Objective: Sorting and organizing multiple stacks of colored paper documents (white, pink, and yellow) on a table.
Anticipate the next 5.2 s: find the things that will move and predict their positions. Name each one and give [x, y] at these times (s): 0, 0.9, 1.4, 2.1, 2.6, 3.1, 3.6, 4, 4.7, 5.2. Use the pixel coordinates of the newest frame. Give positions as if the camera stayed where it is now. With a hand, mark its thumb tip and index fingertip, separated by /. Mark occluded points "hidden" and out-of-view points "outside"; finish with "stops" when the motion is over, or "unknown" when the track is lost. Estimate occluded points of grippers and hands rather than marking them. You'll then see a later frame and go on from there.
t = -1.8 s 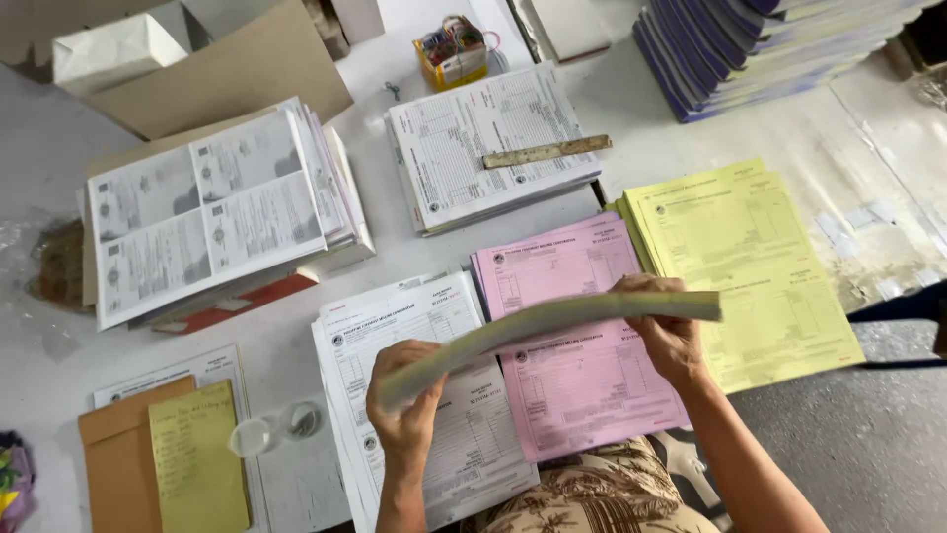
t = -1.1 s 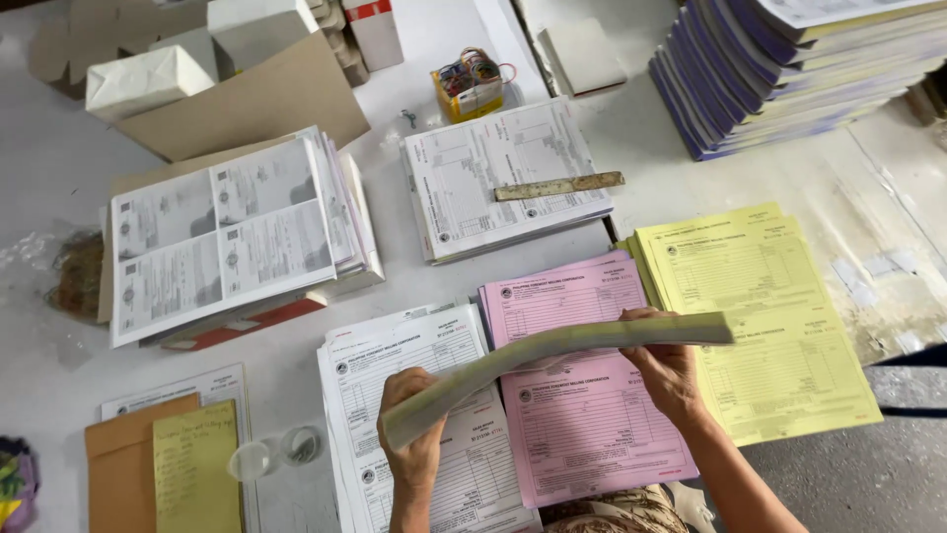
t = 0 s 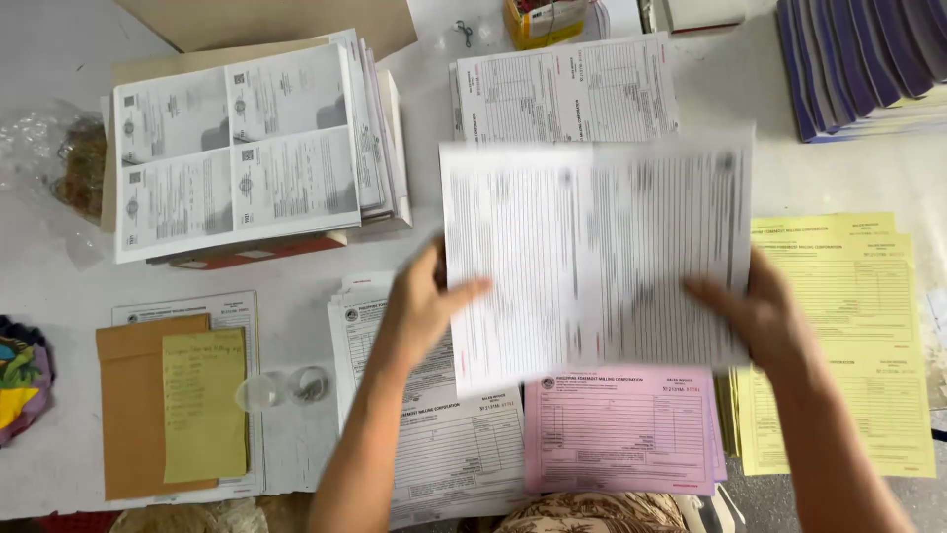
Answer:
thick stack of collated forms: [596, 264] [559, 327] [559, 327] [555, 331] [609, 388] [599, 395] [583, 258] [554, 117] [548, 128] [551, 130]
left hand: [491, 280]/[472, 233] [459, 130]/[434, 104] [430, 261]/[411, 218] [444, 285]/[443, 288] [431, 397]/[417, 364] [463, 410]/[455, 396] [464, 299]/[456, 264] [467, 139]/[462, 123] [490, 159]/[437, 113] [546, 220]/[557, 195]
right hand: [689, 287]/[695, 250] [634, 98]/[672, 80] [677, 215]/[680, 190] [664, 277]/[669, 262] [753, 367]/[754, 352] [700, 384]/[713, 360] [676, 277]/[694, 243] [638, 118]/[647, 95] [622, 132]/[632, 108] [672, 103]/[685, 89]

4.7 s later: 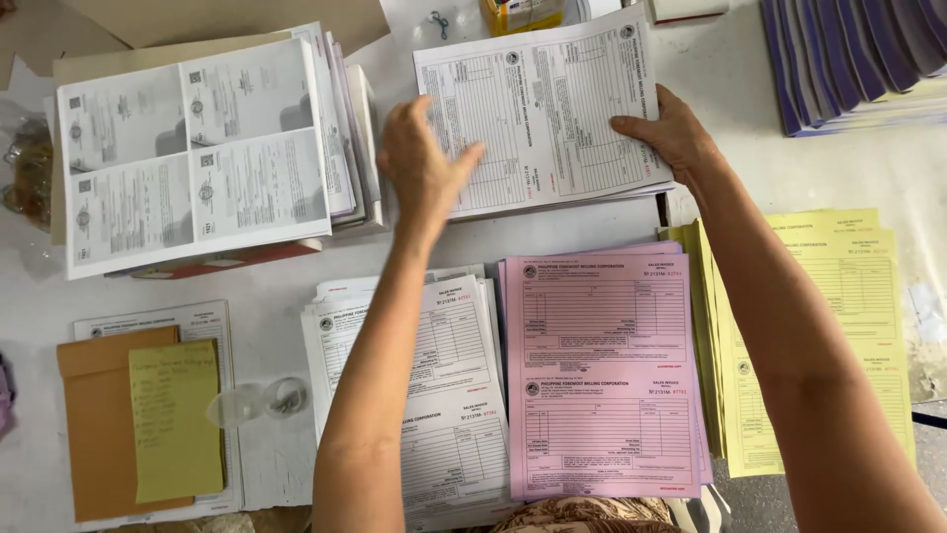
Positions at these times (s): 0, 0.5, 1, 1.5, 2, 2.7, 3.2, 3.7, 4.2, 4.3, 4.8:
thick stack of collated forms: [540, 116] [543, 117] [546, 116] [544, 117] [542, 115] [540, 116] [537, 279] stops
flat worn stick: [602, 140] [602, 140] [602, 140] [672, 147] [667, 143] [735, 88] [647, 243] stops
bunch of white, pink and yellow forms: hidden hidden hidden hidden hidden hidden hidden [377, 387] [527, 473] [580, 493] [602, 387]
white form sheet: hidden hidden hidden hidden hidden hidden hidden hidden [367, 430] [375, 424] [313, 432]
left hand: [480, 146]/[425, 98] [536, 209]/[548, 184] [536, 209]/[546, 186] [538, 209]/[546, 183] [532, 206]/[543, 179] [529, 203]/[543, 176] [351, 363]/[335, 321] outside outside/[375, 528] [366, 531]/[361, 519] [340, 526]/outside
right hand: [614, 121]/[624, 96] [664, 92]/[678, 78] [691, 119]/[694, 118] [658, 140]/[664, 123] [676, 119]/[680, 138] [826, 94]/[810, 115] [554, 292]/[563, 303] [404, 497]/[389, 491] [580, 527]/[566, 527] outside [570, 499]/[585, 486]

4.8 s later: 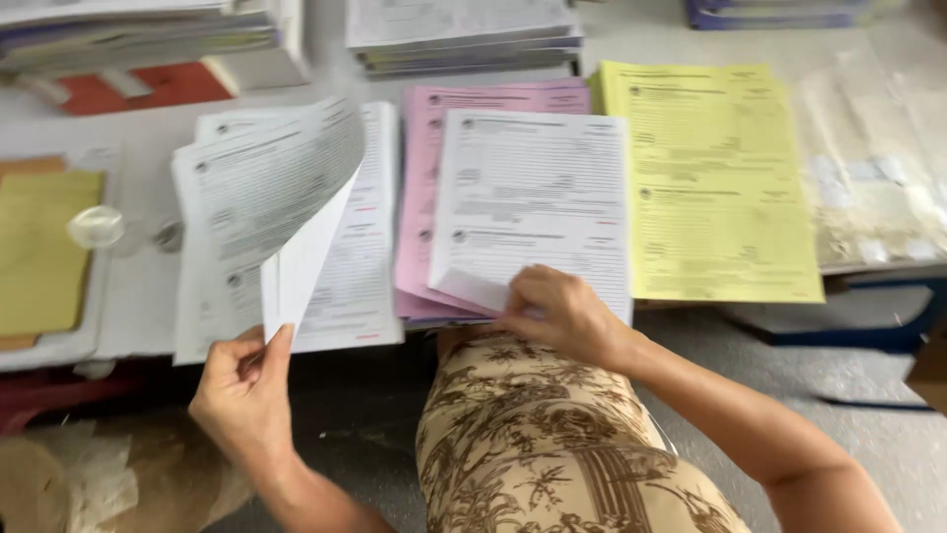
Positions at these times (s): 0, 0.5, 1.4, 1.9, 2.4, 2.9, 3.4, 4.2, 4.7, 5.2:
bunch of white, pink and yellow forms: [533, 210] [626, 142] [602, 103] [381, 195] [530, 199] [532, 195] [785, 108] [711, 182] [530, 186] [866, 108]
white form sheet: [269, 222] [275, 230] [359, 242] [296, 282] hidden hidden hidden hidden hidden hidden
white form sheet: hidden hidden hidden hidden [299, 231] [239, 187] [472, 189] [471, 202] [501, 231] hidden
left hand: [283, 328]/[265, 341] [270, 353]/[269, 351] [405, 355]/[401, 350] [371, 375]/[336, 319] [263, 345]/[251, 326] [321, 300]/[328, 257] [472, 337]/[484, 316] [468, 323]/[461, 302] [481, 335]/[487, 325] [270, 368]/[272, 352]
right hand: [502, 321]/[518, 315] [717, 288]/[679, 269] [569, 238]/[557, 234] [464, 203]/[469, 109] [513, 353]/[547, 316] [531, 324]/[547, 312] [748, 228]/[752, 200] [769, 286]/[770, 276] [523, 313]/[510, 278] [873, 240]/[878, 201]

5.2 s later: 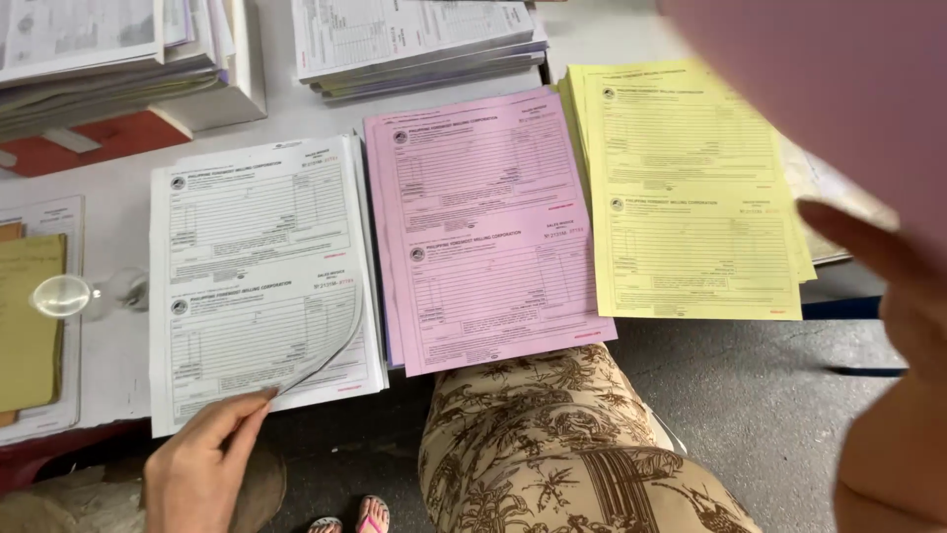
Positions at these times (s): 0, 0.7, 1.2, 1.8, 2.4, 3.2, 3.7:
bunch of white, pink and yellow forms: [836, 96] [712, 177] [794, 140] [464, 264] [680, 153] [685, 173] [761, 45]
white form sheet: [263, 281] [313, 237] [451, 236] [470, 155] hidden hidden hidden
left hand: [258, 412]/[259, 394] [379, 356]/[402, 339] [472, 357]/[465, 346] [490, 365]/[484, 321] [488, 369]/[488, 321] [485, 368]/[474, 312] outside
right hand: [857, 234]/[857, 194] [738, 298]/[755, 289] [861, 199]/[858, 168] [500, 267]/[494, 265] [716, 305]/[692, 285] [787, 252]/[779, 243] unknown

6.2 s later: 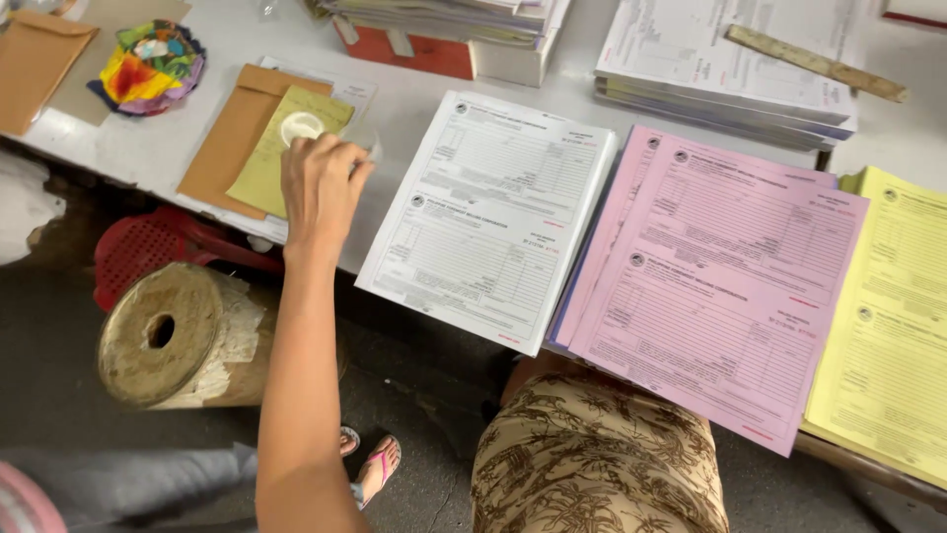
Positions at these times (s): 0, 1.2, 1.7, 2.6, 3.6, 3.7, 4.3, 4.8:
small clear flip-lid container: [329, 141] [644, 304] [619, 286] [347, 170] stops
bunch of white, pink and yellow forms: [488, 219] [488, 219] [488, 219] [488, 219] [479, 215] [469, 225] [736, 254] [748, 292]
left hand: [370, 169]/[365, 159] [652, 383]/[688, 349] [634, 379]/[665, 344] [348, 190]/[339, 158] [348, 324]/[332, 309] [378, 328]/[362, 308] [434, 313]/[428, 300] [406, 305]/[392, 292]
right hand: [862, 400]/[868, 360] [654, 399]/[661, 371] [643, 426]/[661, 379] [545, 344]/[541, 336] [444, 305]/[452, 310] [441, 308]/[458, 315] [698, 413]/[677, 374] [799, 376]/[834, 351]

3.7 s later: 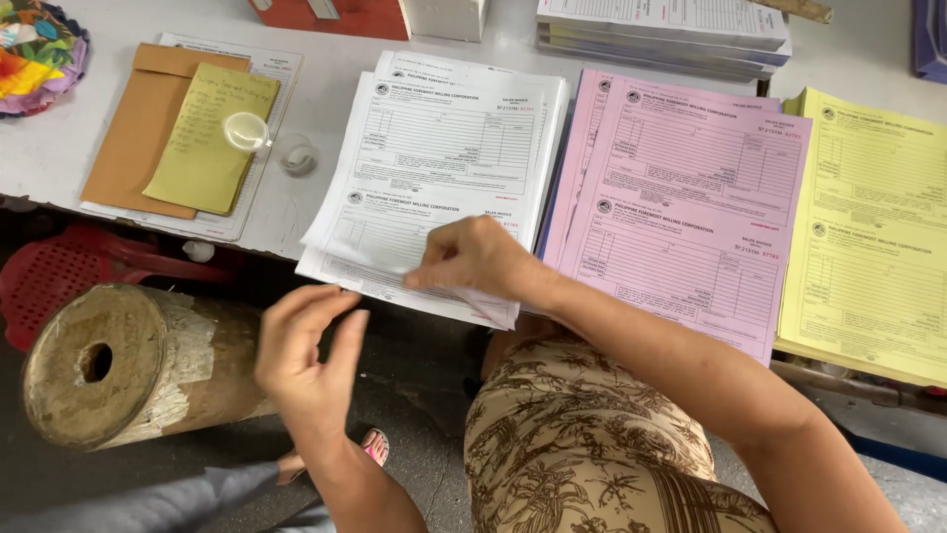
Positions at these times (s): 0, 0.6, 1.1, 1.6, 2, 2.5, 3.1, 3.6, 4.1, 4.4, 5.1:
bunch of white, pink and yellow forms: [432, 190] [709, 177] [720, 216] outside [923, 258] [682, 161] [720, 161] [703, 213] outside [931, 253] [747, 138]
white form sheet: hidden [448, 188] [449, 181] [551, 153] [590, 202] [511, 243] hidden hidden hidden hidden hidden
white form sheet: hidden hidden hidden [542, 166] [542, 166] [542, 166] [468, 166] [501, 117] [661, 186] [680, 179] [620, 235]
left hand: [352, 312]/[332, 294] [409, 288]/[400, 275] [377, 285]/[360, 273] [527, 277]/[545, 254] [551, 319]/[568, 306] [573, 320]/[582, 300] [382, 291]/[381, 272] [461, 239]/[481, 220] [561, 328]/[582, 304] [563, 320]/[580, 306] [575, 304]/[579, 298]
right hand: [415, 282]/[434, 286] [682, 342]/[659, 308] [768, 291]/[796, 262] [845, 383]/[840, 361] [868, 390]/[875, 381] [614, 304]/[595, 278] [685, 326]/[655, 297] [650, 321]/[650, 314] [867, 378]/[863, 387] [852, 395]/[851, 378] [679, 279]/[661, 264]

